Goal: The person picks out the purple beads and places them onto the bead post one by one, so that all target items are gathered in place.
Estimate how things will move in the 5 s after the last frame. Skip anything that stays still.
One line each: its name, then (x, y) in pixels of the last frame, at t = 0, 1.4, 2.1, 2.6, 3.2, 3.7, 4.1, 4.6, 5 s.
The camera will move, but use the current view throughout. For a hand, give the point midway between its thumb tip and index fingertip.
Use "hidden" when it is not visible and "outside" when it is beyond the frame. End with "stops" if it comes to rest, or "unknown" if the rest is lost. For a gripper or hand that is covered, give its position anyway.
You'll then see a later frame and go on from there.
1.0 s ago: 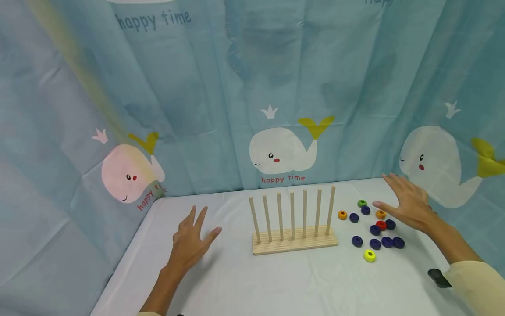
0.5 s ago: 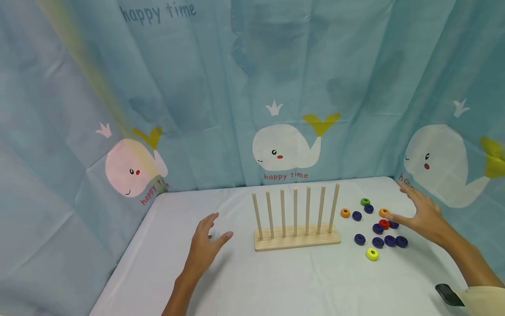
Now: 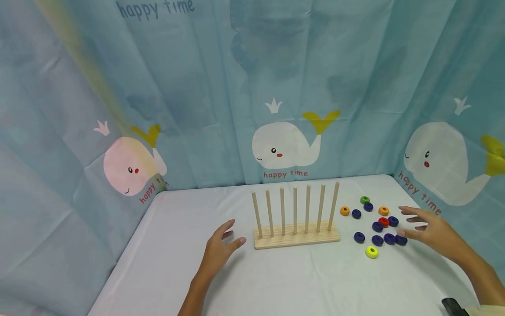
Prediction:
purple bead: (401, 240) (402, 238) (391, 225) (375, 218) (355, 215) (342, 212) (334, 208) (318, 204) (303, 201)
left hand: (234, 231) (252, 238) stops
right hand: (396, 221) (399, 241) (387, 228) (372, 220) (353, 217) (340, 215) (332, 211) (317, 207) (301, 205)

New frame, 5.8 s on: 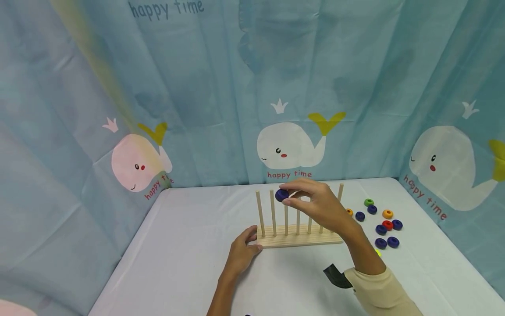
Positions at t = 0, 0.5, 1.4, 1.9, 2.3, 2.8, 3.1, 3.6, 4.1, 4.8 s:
purple bead: (282, 195) (273, 192) (266, 189) (261, 191) (259, 189) (263, 235) stops
right hand: (279, 198) (270, 194) (261, 191) (257, 193) (255, 192) (254, 192) (257, 191) (266, 189) (285, 191) (320, 194)

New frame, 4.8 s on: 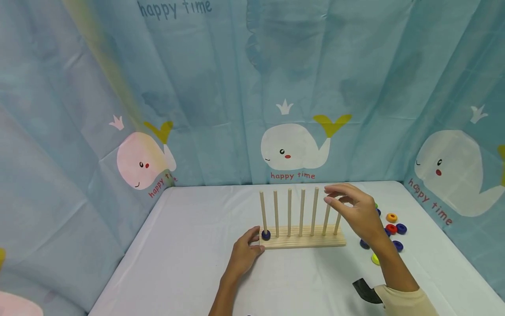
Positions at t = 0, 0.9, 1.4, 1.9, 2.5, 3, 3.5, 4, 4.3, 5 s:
right hand: (324, 196) (358, 196) (375, 199) (388, 204) (399, 211) (400, 219) (399, 225) (401, 229) (402, 230) (400, 219)

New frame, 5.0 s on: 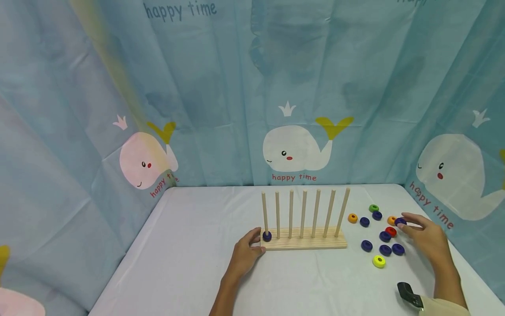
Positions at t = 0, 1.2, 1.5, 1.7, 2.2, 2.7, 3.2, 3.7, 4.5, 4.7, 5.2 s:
purple bead: (401, 222) (376, 205) (374, 202) (373, 199) (366, 197) (359, 190) (348, 186) (332, 186) (305, 188) (299, 189) (285, 192)
right hand: (401, 222) (375, 204) (373, 202) (372, 199) (365, 197) (359, 192) (348, 188) (331, 189) (302, 190) (296, 191) (281, 194)

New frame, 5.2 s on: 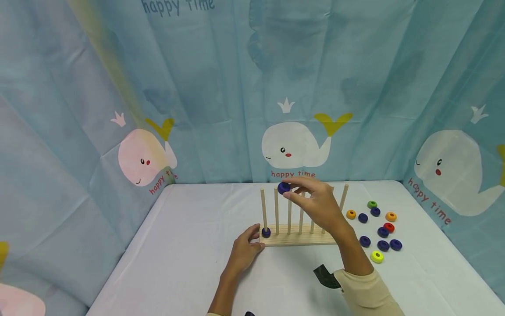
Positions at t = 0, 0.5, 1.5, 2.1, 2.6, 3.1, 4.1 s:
purple bead: (284, 188) (272, 187) (263, 188) (267, 226) stops
right hand: (280, 191) (267, 189) (258, 190) (258, 188) (269, 186) (292, 189) (334, 191)

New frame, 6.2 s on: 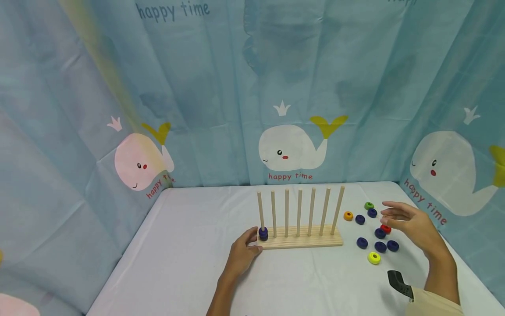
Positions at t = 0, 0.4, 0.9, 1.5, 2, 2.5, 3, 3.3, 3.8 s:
purple bead: (393, 246) (393, 246) (393, 246) (392, 246) (392, 245) (390, 232) (382, 220) (375, 212) (365, 204)
right hand: (382, 211) (387, 224) (390, 235) (391, 243) (390, 243) (389, 233) (379, 221) (374, 212) (364, 204)

